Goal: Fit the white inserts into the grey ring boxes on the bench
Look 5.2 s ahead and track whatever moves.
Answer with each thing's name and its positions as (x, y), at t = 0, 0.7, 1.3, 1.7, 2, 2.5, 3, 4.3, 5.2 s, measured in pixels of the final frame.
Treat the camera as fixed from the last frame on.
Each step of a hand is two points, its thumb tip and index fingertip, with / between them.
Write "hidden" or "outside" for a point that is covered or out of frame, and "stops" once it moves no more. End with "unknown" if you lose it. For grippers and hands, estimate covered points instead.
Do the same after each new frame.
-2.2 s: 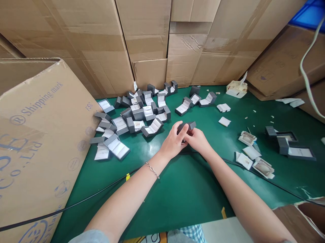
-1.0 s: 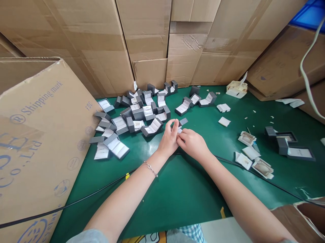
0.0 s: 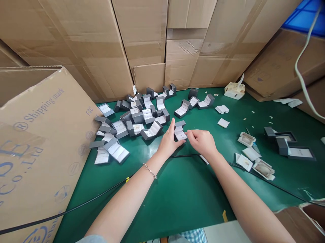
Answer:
grey ring box: (180, 131) (188, 131) (186, 128) (181, 126) (183, 126) (184, 126) (183, 126) (181, 138) (181, 138)
white ring box insert: (181, 136) (186, 134) (185, 135) hidden hidden hidden (185, 131) (191, 128) (180, 133)
left hand: (184, 141)/(172, 118) (183, 139)/(183, 131) (177, 128)/(177, 122) (178, 128)/(178, 125) (181, 131)/(178, 125) (182, 132)/(177, 127) (180, 131)/(177, 126) (173, 128)/(173, 123) (177, 131)/(178, 131)
right hand: (189, 133)/(193, 144) (195, 126)/(199, 134) (194, 123)/(192, 121) (189, 127)/(188, 124) (185, 131)/(183, 133) (186, 132)/(185, 135) (188, 129)/(187, 132) (197, 124)/(197, 126) (183, 134)/(182, 131)

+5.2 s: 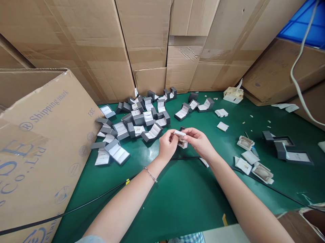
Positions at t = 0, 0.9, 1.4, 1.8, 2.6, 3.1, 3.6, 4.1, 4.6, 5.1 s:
grey ring box: (183, 142) (182, 142) (178, 139) (178, 139) (178, 139) (183, 136) (181, 136) (177, 134) stops
white ring box insert: (180, 135) (186, 141) (183, 138) (182, 136) (183, 136) (206, 125) (193, 128) (183, 134) (185, 135) (182, 140)
left hand: (177, 134)/(178, 134) (192, 146)/(185, 130) (187, 140)/(181, 132) (187, 141)/(181, 133) (187, 140)/(181, 134) (192, 149)/(182, 127) (183, 141)/(177, 126) (179, 140)/(174, 122) (177, 141)/(176, 125) (175, 143)/(180, 128)
right hand: (183, 136)/(182, 134) (183, 137)/(182, 137) (186, 136)/(181, 130) (182, 139)/(179, 131) (184, 134)/(181, 131) (214, 119)/(196, 122) (196, 125)/(192, 124) (183, 138)/(181, 132) (186, 139)/(183, 134) (182, 143)/(181, 143)

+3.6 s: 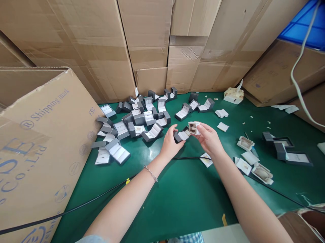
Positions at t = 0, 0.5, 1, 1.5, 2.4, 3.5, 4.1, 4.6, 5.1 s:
white ring box insert: (194, 128) (184, 133) (185, 135) (182, 140) (186, 137) (185, 139) (187, 137) (187, 136) (184, 136)
left hand: (183, 141)/(177, 125) (179, 140)/(174, 122) (177, 141)/(176, 125) (176, 143)/(180, 128) (177, 144)/(181, 132) (177, 143)/(181, 131) (178, 139)/(176, 133) (184, 141)/(188, 135) (184, 139)/(186, 133)
right hand: (197, 125)/(192, 124) (184, 138)/(181, 132) (186, 139)/(183, 134) (182, 142)/(181, 143) (188, 140)/(183, 136) (182, 142)/(179, 137) (184, 140)/(182, 133) stops

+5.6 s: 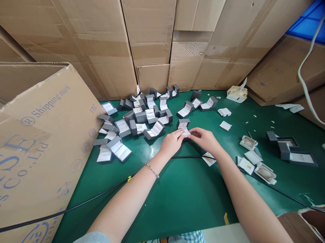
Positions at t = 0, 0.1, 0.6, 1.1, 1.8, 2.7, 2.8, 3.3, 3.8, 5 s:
right hand: (189, 135)/(189, 134) (189, 135)/(191, 136) (187, 135)/(187, 137) (188, 134)/(186, 137) (186, 136)/(185, 138) (187, 138)/(184, 139) (188, 138)/(184, 140) (188, 139)/(186, 139) (186, 138)/(187, 137) (187, 136)/(180, 134)

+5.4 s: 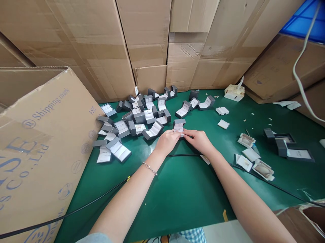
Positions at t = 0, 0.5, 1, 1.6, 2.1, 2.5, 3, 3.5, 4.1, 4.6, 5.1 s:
grey ring box: (179, 128) (180, 128) (178, 127) (179, 128) (178, 127) (180, 126) (174, 115) stops
white ring box insert: (181, 134) (180, 134) (179, 132) (180, 133) (178, 132) (180, 131) (175, 118) stops
grey ring box with white lining: (295, 151) (295, 151) (295, 151) (295, 151) (295, 151) (295, 151) (295, 151) (287, 149) (262, 132) (187, 132) (188, 127)
grey ring box with bare interior: (280, 137) (280, 137) (280, 137) (280, 137) (280, 137) (280, 137) (280, 137) (280, 137) (251, 125) stops
left hand: (180, 136)/(181, 136) (181, 138)/(182, 137) (177, 133)/(171, 142) (178, 136)/(173, 144) (176, 136)/(175, 144) (177, 136)/(175, 144) (177, 136)/(174, 145) (178, 135)/(175, 143) (178, 135)/(175, 144) (182, 131)/(183, 127) (183, 133)/(180, 122)
right hand: (185, 136)/(179, 134) (185, 137)/(180, 137) (187, 137)/(181, 135) (184, 137)/(190, 146) (184, 138)/(179, 137) (184, 134)/(181, 136) (197, 127)/(198, 115) (274, 136)/(303, 131) (255, 131)/(269, 122) (186, 136)/(186, 116) (190, 127)/(189, 121)

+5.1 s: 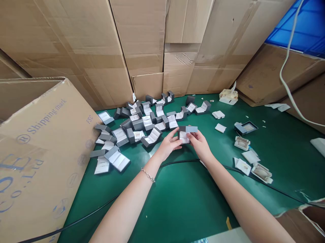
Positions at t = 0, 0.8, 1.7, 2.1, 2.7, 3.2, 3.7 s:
left hand: (182, 140)/(178, 128) (182, 142)/(181, 135) (181, 142)/(182, 133) (181, 143)/(181, 134) (178, 136)/(179, 136) (180, 139)/(181, 136) (178, 137)/(174, 130)
right hand: (188, 133)/(187, 126) (186, 135)/(181, 133) (184, 140)/(178, 136) (182, 140)/(177, 138) (185, 138)/(182, 136) (186, 140)/(183, 141) (184, 145)/(184, 137)

